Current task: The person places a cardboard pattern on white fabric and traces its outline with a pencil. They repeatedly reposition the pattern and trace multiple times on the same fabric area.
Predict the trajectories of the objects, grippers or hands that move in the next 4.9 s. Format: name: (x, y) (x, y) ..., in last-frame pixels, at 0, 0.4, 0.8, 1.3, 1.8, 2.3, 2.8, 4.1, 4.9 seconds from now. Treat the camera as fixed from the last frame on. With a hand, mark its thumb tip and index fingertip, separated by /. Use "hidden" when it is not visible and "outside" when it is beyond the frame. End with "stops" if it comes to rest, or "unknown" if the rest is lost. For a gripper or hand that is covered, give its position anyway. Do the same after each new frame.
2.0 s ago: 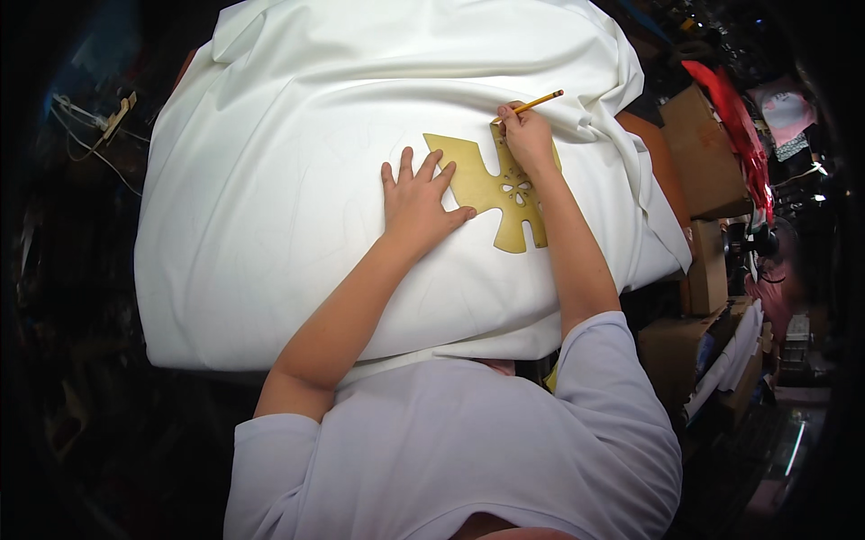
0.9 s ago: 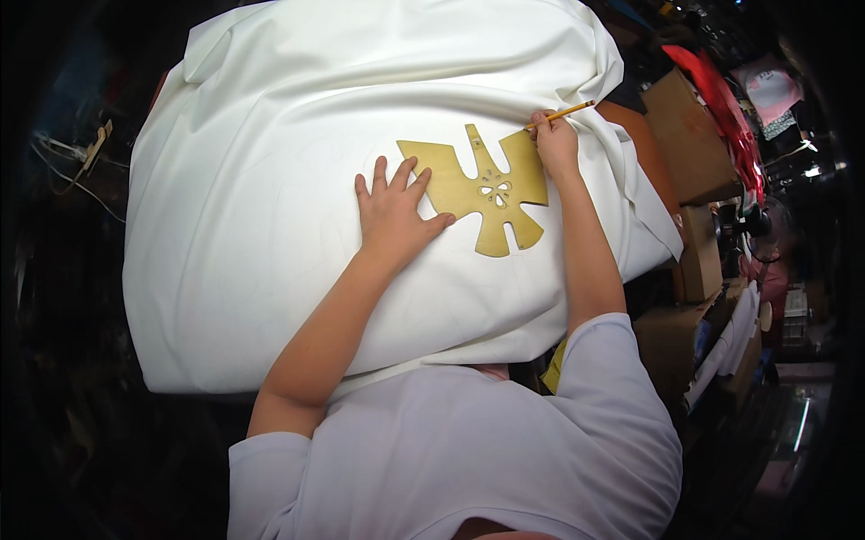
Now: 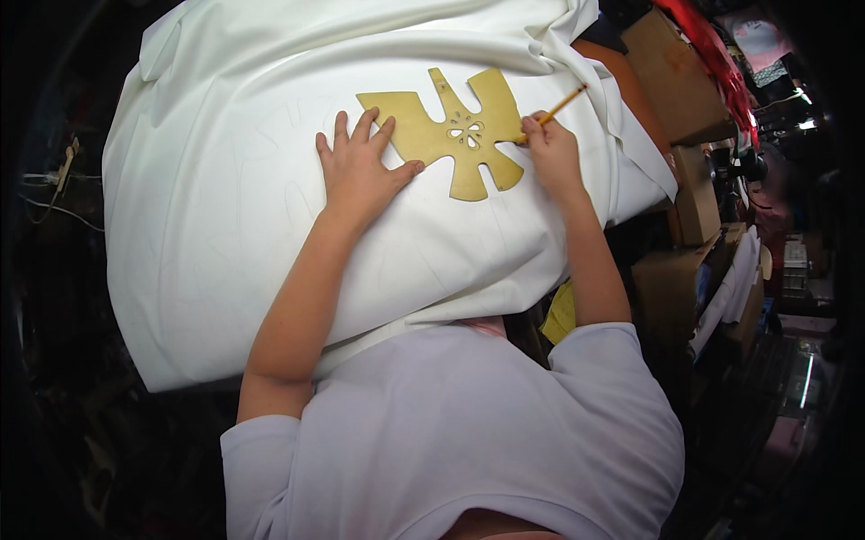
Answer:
yellow pencil: (554, 111) (573, 149) (538, 154) (530, 162) (495, 155) (460, 126) (457, 120) (451, 126) (452, 125)
left hand: (415, 168)/(385, 124) (413, 167)/(385, 123) (415, 166)/(385, 123) (417, 165)/(386, 122) (420, 165)/(387, 119) (425, 162)/(392, 120) (397, 137)/(397, 107) (248, 136)/(247, 120) (289, 132)/(297, 113)
right hand: (523, 119)/(520, 128) (542, 149)/(535, 162) (505, 162)/(503, 169) (498, 175)/(496, 184) (456, 169)/(459, 182) (429, 142)/(436, 150) (419, 130)/(411, 140) (425, 104)/(403, 123) (422, 103)/(406, 123)

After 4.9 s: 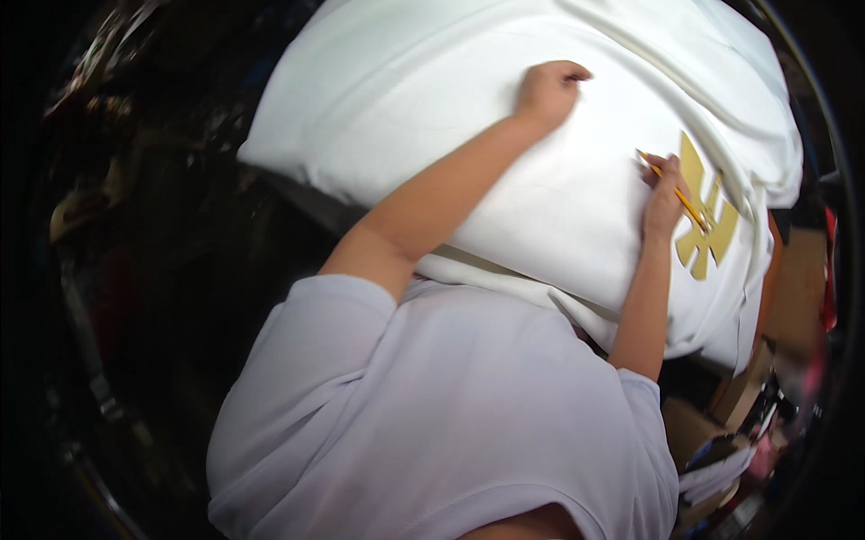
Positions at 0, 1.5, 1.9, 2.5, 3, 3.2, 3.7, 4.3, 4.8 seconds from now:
yellow pencil: (674, 190) (718, 176) (778, 135) (774, 164) (733, 288) (730, 288) (731, 286) (690, 208) (699, 209)
white fabric sheet: (547, 155) (554, 154) (580, 135) (566, 143) (592, 145) stops
left hand: (569, 82)/(585, 75) (397, 49)/(385, 43) outside (543, 51)/(546, 35) (527, 41)/(523, 17) (434, 3)/outside outside outside outside
right hand: (670, 158)/(646, 158) (721, 162)/(723, 161) (782, 121)/(782, 124) (773, 143)/(781, 134) (743, 267)/(741, 257) (739, 265)/(738, 255) (739, 264)/(738, 254) (683, 170)/(657, 179) (692, 169)/(667, 176)

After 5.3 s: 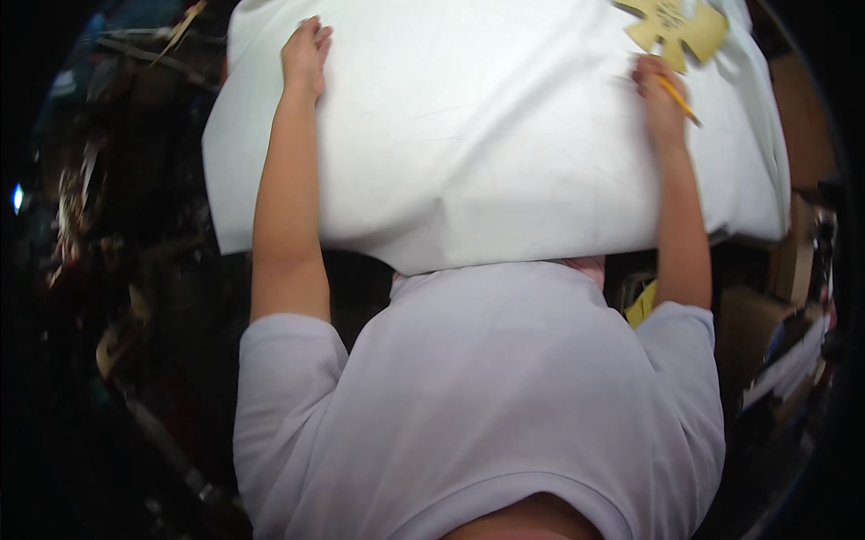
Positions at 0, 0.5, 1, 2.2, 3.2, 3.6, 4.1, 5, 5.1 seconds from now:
yellow pencil: (674, 94) (732, 151) (688, 54) (762, 161) (761, 263) (772, 119) (757, 48) (712, 131) (696, 130)
white fabric sheet: (487, 121) (485, 133) (512, 98) (553, 95) (496, 123) (507, 88) (514, 87) (505, 118) (505, 118)
left hand: (312, 21)/(315, 17) (253, 94)/(233, 97) (174, 86)/(165, 99) (316, 18)/(297, 18) (347, 211)/(344, 212) outside outside (344, 92)/(289, 78) (350, 103)/(296, 84)
right hand: (642, 60)/(633, 59) (720, 132)/(726, 137) (687, 35)/(683, 40) (768, 158)/(771, 158) (768, 259)/(771, 261) (761, 105)/(759, 106) (747, 32)/(747, 41) (706, 115)/(707, 89) (689, 136)/(691, 98)

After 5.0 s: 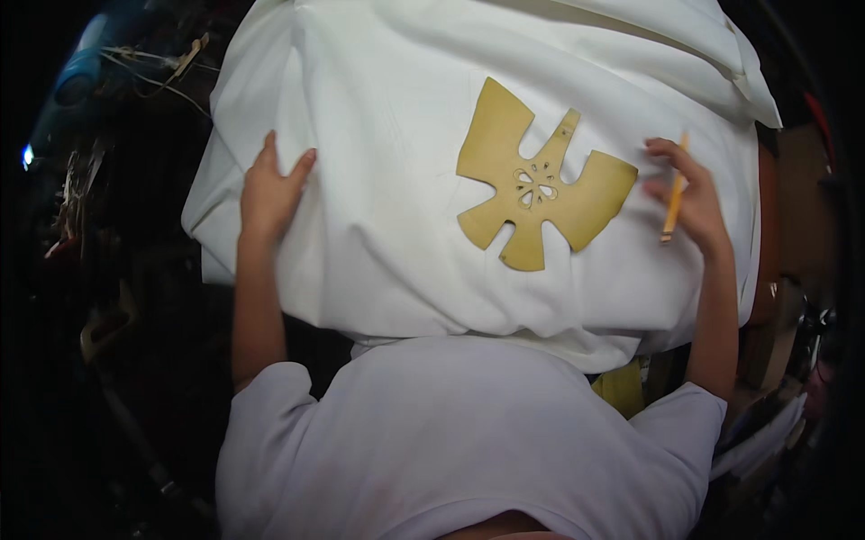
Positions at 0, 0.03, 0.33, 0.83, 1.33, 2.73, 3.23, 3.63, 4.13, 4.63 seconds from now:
yellow pencil: (674, 193) (653, 193) (611, 201) (684, 202) (649, 77) (666, 119) (666, 159) (600, 187) (598, 183) (601, 202)
winged cardboard pattern: (535, 185) (535, 185) (532, 189) (644, 114) (577, 50) (611, 53) (606, 91) (513, 135) (511, 133) (506, 139)
white fabric sheet: (459, 175) (459, 175) (450, 162) (469, 196) (453, 177) (436, 163) (428, 158) (423, 151) stops
left hand: (310, 144)/(267, 123) (314, 154)/(273, 129) (297, 158)/(282, 137) (212, 134)/(209, 123) (187, 111)/(180, 109) (232, 131)/(240, 122) (235, 143)/(242, 130) (206, 371)/(218, 327) (210, 370)/(169, 324) (296, 195)/(302, 143)
right hand: (670, 176)/(675, 148) (646, 199)/(651, 158) (602, 243)/(591, 180) (671, 164)/(661, 170) (641, 55)/(635, 61) (660, 98)/(656, 104) (663, 137)/(670, 121) (593, 164)/(594, 151) (591, 162)/(591, 151) (587, 183)/(592, 162)

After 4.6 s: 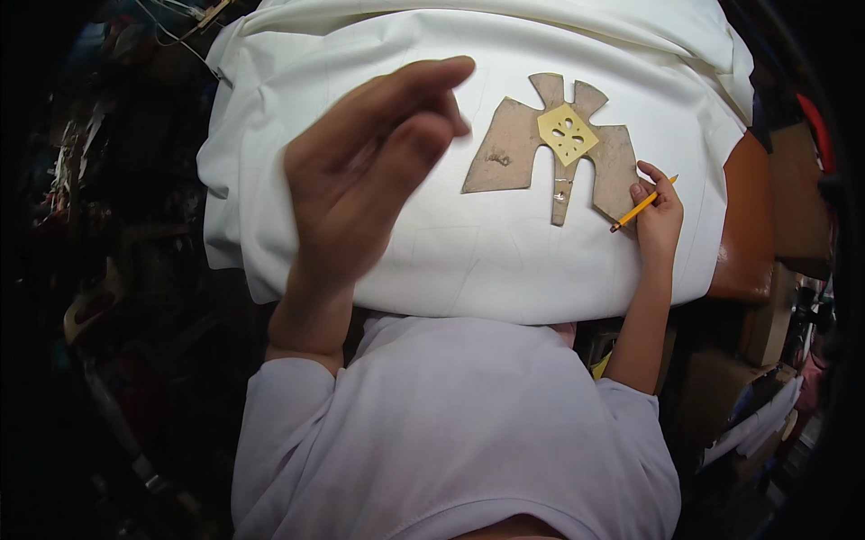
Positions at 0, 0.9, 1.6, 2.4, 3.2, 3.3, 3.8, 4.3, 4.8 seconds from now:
yellow pencil: (643, 204) (606, 158) (543, 73) (608, 69) (647, 92) (638, 94) (651, 131) (667, 204) (636, 148)
left hand: (459, 146)/(463, 89) (581, 178)/(589, 136) (587, 180)/(588, 139) (593, 189)/(591, 144) (594, 198)/(595, 150) (593, 197)/(595, 150) (589, 196)/(596, 154) (589, 192)/(596, 152) (543, 191)/(570, 130)
right hand: (632, 186)/(637, 166) (578, 129)/(567, 111) (505, 83)/(515, 104) (574, 65)/(572, 76) (617, 86)/(613, 93) (610, 90)/(606, 97) (628, 125)/(624, 133) (637, 201)/(630, 212) (600, 147)/(594, 155)

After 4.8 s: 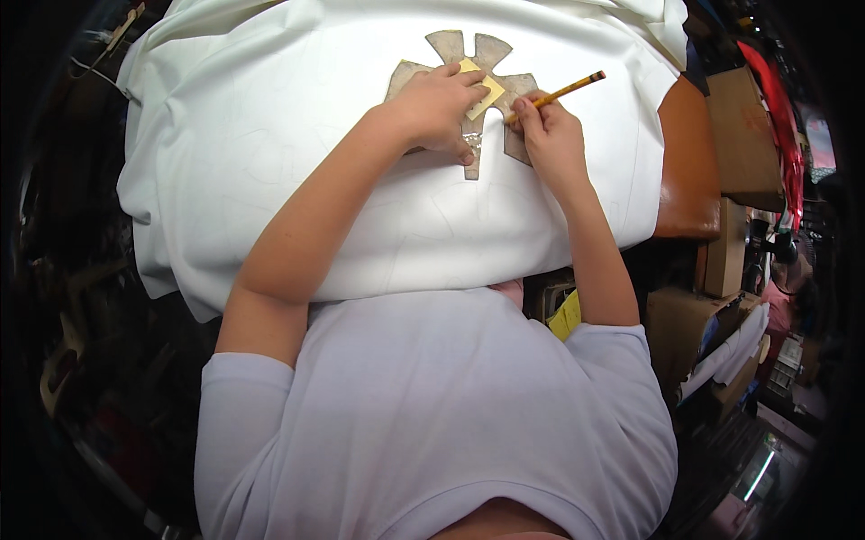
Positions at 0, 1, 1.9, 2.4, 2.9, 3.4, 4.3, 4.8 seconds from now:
yellow pencil: (556, 96) (513, 95) (632, 117) (673, 189) (694, 157) (674, 121) (643, 118) (644, 116)
winged cardboard pattern: (474, 92) (474, 92) (456, 82) (451, 80) (596, 66) (610, 127) (590, 137) (591, 137)
white fabric sheet: (392, 142) (392, 142) (392, 142) (416, 123) (430, 118) stops
left hand: (459, 153)/(483, 87) (415, 104)/(482, 67) (402, 107)/(410, 37) (400, 112)/(394, 46) (501, 51)/outside (475, 83)/(497, 53) (540, 139)/(530, 81) (539, 140)/(534, 80)
right hand: (515, 100)/(510, 108) (471, 104)/(471, 116) (610, 139)/(606, 143) (661, 206)/(658, 204) (673, 163)/(656, 166) (644, 120)/(647, 120) (625, 132)/(633, 133) (629, 129)/(643, 127)

